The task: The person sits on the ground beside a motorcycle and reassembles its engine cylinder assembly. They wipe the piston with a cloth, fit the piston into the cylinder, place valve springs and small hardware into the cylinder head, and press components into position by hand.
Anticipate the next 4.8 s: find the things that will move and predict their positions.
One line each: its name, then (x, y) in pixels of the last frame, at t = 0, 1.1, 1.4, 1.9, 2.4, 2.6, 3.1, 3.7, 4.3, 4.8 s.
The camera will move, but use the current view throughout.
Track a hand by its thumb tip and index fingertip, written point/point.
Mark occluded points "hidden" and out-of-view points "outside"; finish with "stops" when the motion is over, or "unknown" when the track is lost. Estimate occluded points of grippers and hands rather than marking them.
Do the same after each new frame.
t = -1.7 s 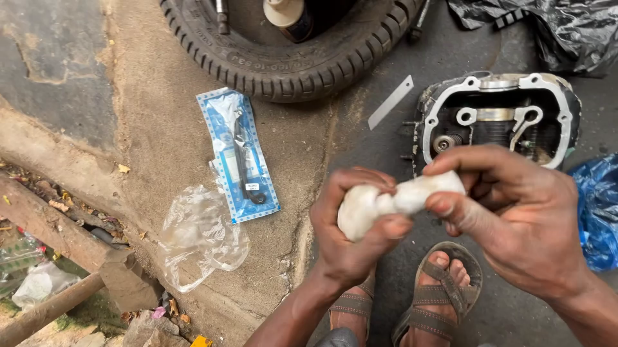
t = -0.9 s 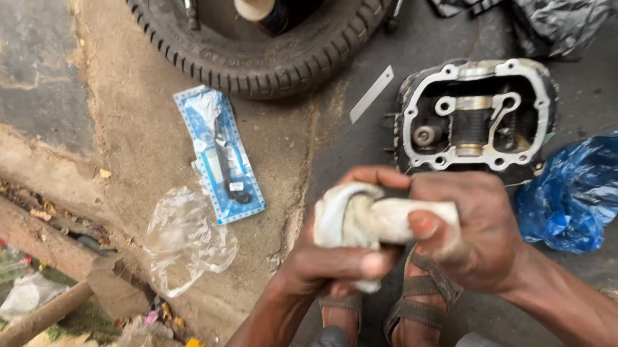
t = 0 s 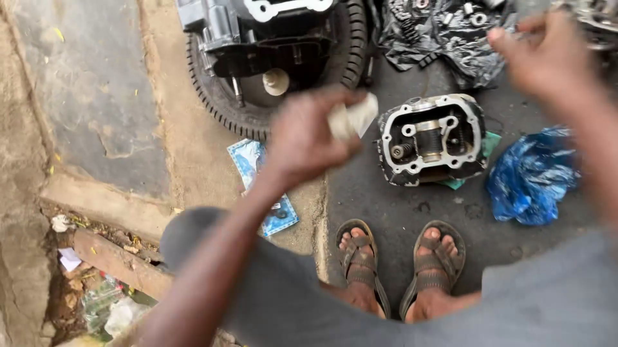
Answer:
white cloth-wrapped tool: (351, 118) (372, 143) (373, 141) (372, 148) (367, 133) (367, 138) (366, 137) (367, 144) (378, 147) (374, 148)
finned metal cylinder head: (431, 141) (422, 106) (424, 108) (415, 120) (417, 115) (418, 114) (418, 107) (415, 105) (417, 108) (416, 116)
left hand: (342, 136)/(355, 96) (375, 161)/(370, 133) (374, 160)/(371, 131) (364, 163)/(367, 139) (376, 142)/(363, 149) (373, 146)/(361, 153) (373, 147)/(362, 135) (372, 157)/(363, 141) (377, 161)/(373, 144) (366, 165)/(375, 133)
right hand: (474, 70)/(498, 36) (374, 168)/(376, 107) (375, 168)/(375, 106) (471, 79)/(482, 80) (434, 79)/(466, 95) (433, 78)/(466, 94) (424, 78)/(459, 90) (423, 80)/(458, 89) (423, 81)/(461, 92) (419, 84)/(468, 93)

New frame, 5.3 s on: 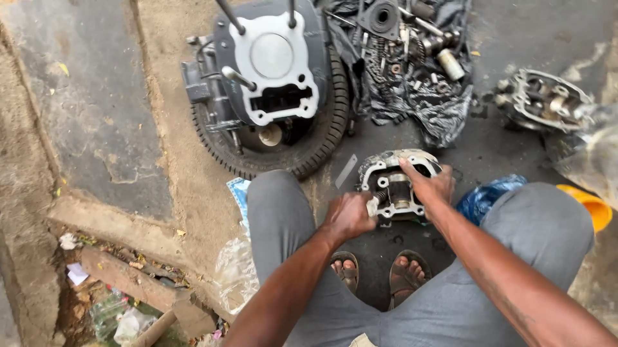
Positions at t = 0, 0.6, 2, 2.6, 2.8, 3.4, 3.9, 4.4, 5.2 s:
white cloth-wrapped tool: (373, 205) (371, 205) (364, 230) (357, 219) (281, 213) (297, 219) (290, 220) stops
large valve spring with retainer: (382, 198) (382, 198) (382, 198) (382, 198) (382, 198) (383, 209) (380, 205) (411, 206) (408, 176)
left hand: (366, 219)/(370, 196) (375, 217)/(370, 201) (350, 237)/(368, 204) (345, 223)/(350, 206) (290, 226)/(283, 190) (308, 229)/(291, 205) (345, 235)/(338, 215) (359, 222)/(352, 211) (367, 206)/(371, 204)
right hand: (400, 167)/(446, 168) (389, 158)/(430, 158) (391, 164)/(443, 159) (388, 162)/(443, 154) (389, 159)/(437, 115) (384, 225)/(376, 211) (379, 222)/(376, 215) (413, 209)/(418, 203) (412, 182)/(420, 181)

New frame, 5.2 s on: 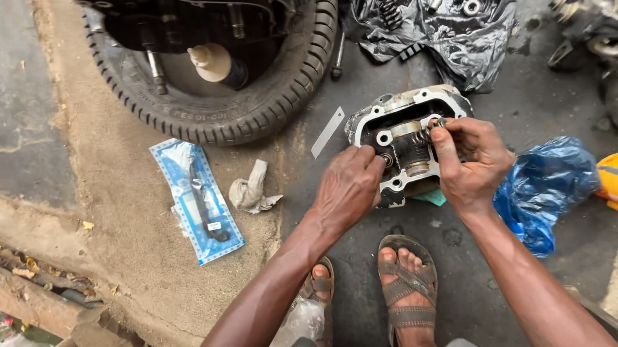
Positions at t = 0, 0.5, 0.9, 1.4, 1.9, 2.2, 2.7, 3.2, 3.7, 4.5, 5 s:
finned metal cylinder head: (410, 145) (410, 145) (410, 145) (410, 145) (410, 145) (410, 145) (410, 145) (415, 135) (519, 202) (513, 231) (482, 216)
large valve spring with retainer: (429, 131) (430, 134) (431, 133) (435, 131) (434, 132) (432, 131) (540, 194) hidden hidden hidden hidden
green rag: (433, 197) (433, 197) (433, 197) (433, 197) (433, 197) (433, 197) (433, 197) (433, 197) (433, 197) (435, 171) (435, 145)
left hand: (367, 173)/(372, 170) (380, 170)/(374, 170) (382, 170)/(376, 168) (382, 171)/(378, 169) (383, 172)/(378, 168) (380, 173)/(377, 165) (335, 179)/(330, 157) (364, 160)/(352, 153) (460, 253)/(455, 215) (411, 162)/(405, 149) (430, 170)/(437, 170)
right hand: (442, 131)/(451, 132) (442, 130)/(452, 130) (442, 130)/(452, 127) (444, 128)/(453, 126) (441, 131)/(453, 131) (441, 128)/(452, 128) (542, 195)/(558, 191) (454, 144)/(490, 121) (559, 199)/(498, 182) (530, 246)/(491, 214) (518, 208)/(472, 194)

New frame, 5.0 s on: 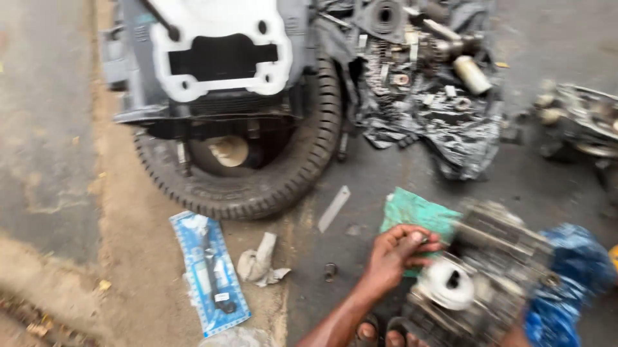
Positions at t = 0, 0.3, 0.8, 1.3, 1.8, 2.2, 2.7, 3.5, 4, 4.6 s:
finned metal cylinder head: (478, 278) (471, 264) (472, 261) (463, 269) (421, 312) (416, 322) (427, 239) (426, 233) (418, 228) (425, 232)
small dark coil spring: (330, 272) (330, 272) (330, 272) (330, 272) (330, 272) (330, 272) (330, 272) (330, 272) (330, 272) (318, 269)
green rag: (417, 218) (417, 218) (396, 226) (356, 224) stops
small metal nut: (423, 238) (416, 238) (406, 239) (396, 239) (389, 235) (389, 235) hidden hidden hidden hidden
left hand: (417, 234)/(425, 233) (374, 226)/(379, 222) (405, 248)/(408, 243) (401, 246)/(400, 232) (360, 328)/(353, 281) outside/(343, 296) (391, 247)/(371, 210) (396, 253)/(392, 242) (398, 242)/(394, 241) (323, 282)/(315, 261)
right hand: (512, 270)/(466, 252) (540, 324)/(488, 297) (532, 257)/(478, 240) (542, 267)/(491, 239) (492, 328)/(465, 312) (474, 319)/(455, 302) (473, 224)/(477, 252) (391, 271)/(413, 206) (392, 266)/(412, 197) (388, 271)/(415, 209)

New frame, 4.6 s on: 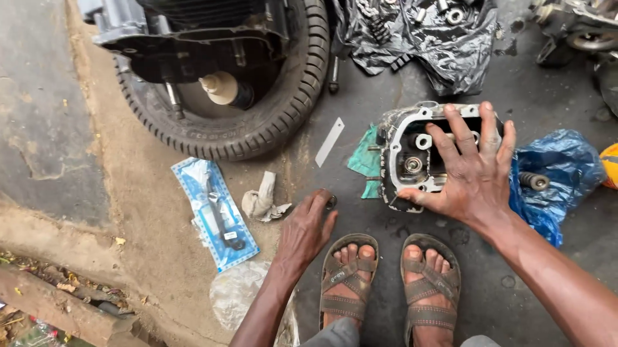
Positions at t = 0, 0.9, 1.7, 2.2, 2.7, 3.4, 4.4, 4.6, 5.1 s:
large valve spring with retainer: (534, 181) (534, 181) (534, 181) (545, 204) (417, 215) (412, 163) (418, 165) (414, 167) (411, 167)
small dark coil spring: (330, 201) (412, 201) (411, 162) (411, 162) (411, 162) hidden hidden hidden hidden
left hand: (336, 216)/(328, 195) (405, 213)/(402, 193) (419, 176)/(414, 129) (485, 231)/(473, 198) (418, 231)/(410, 205) (412, 182)/(404, 153) (408, 165)/(378, 135) (409, 169)/(375, 132) (412, 168)/(378, 126)
right hand: (401, 196)/(429, 134) (423, 216)/(429, 188) (539, 188)/(587, 163) (528, 206)/(555, 190) (415, 226)/(431, 201) (444, 223)/(441, 214) (427, 173)/(502, 107) (422, 173)/(494, 104) (416, 175)/(480, 99)

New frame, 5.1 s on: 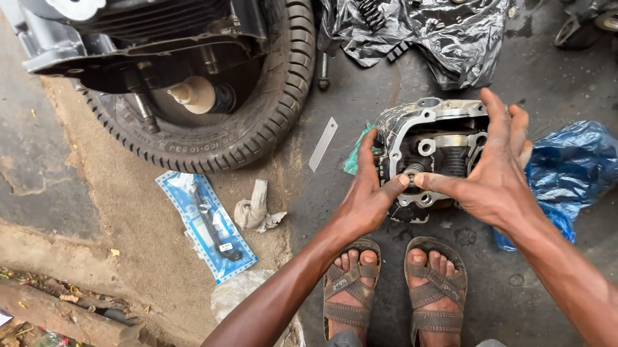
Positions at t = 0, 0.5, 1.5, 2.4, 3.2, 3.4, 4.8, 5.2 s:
white cloth-wrapped tool: (257, 210) (257, 210) (275, 229) hidden outside outside (405, 161) (394, 144)
finned metal cylinder head: (436, 159) (441, 157) (455, 163) (455, 163) (455, 163) (455, 163) (483, 147) (475, 152)
left hand: (414, 179)/(373, 128) (415, 184)/(373, 125) (281, 223)/(259, 200) unknown
right hand: (419, 186)/(490, 95) (420, 184)/(481, 94) (600, 123)/(580, 79) unknown

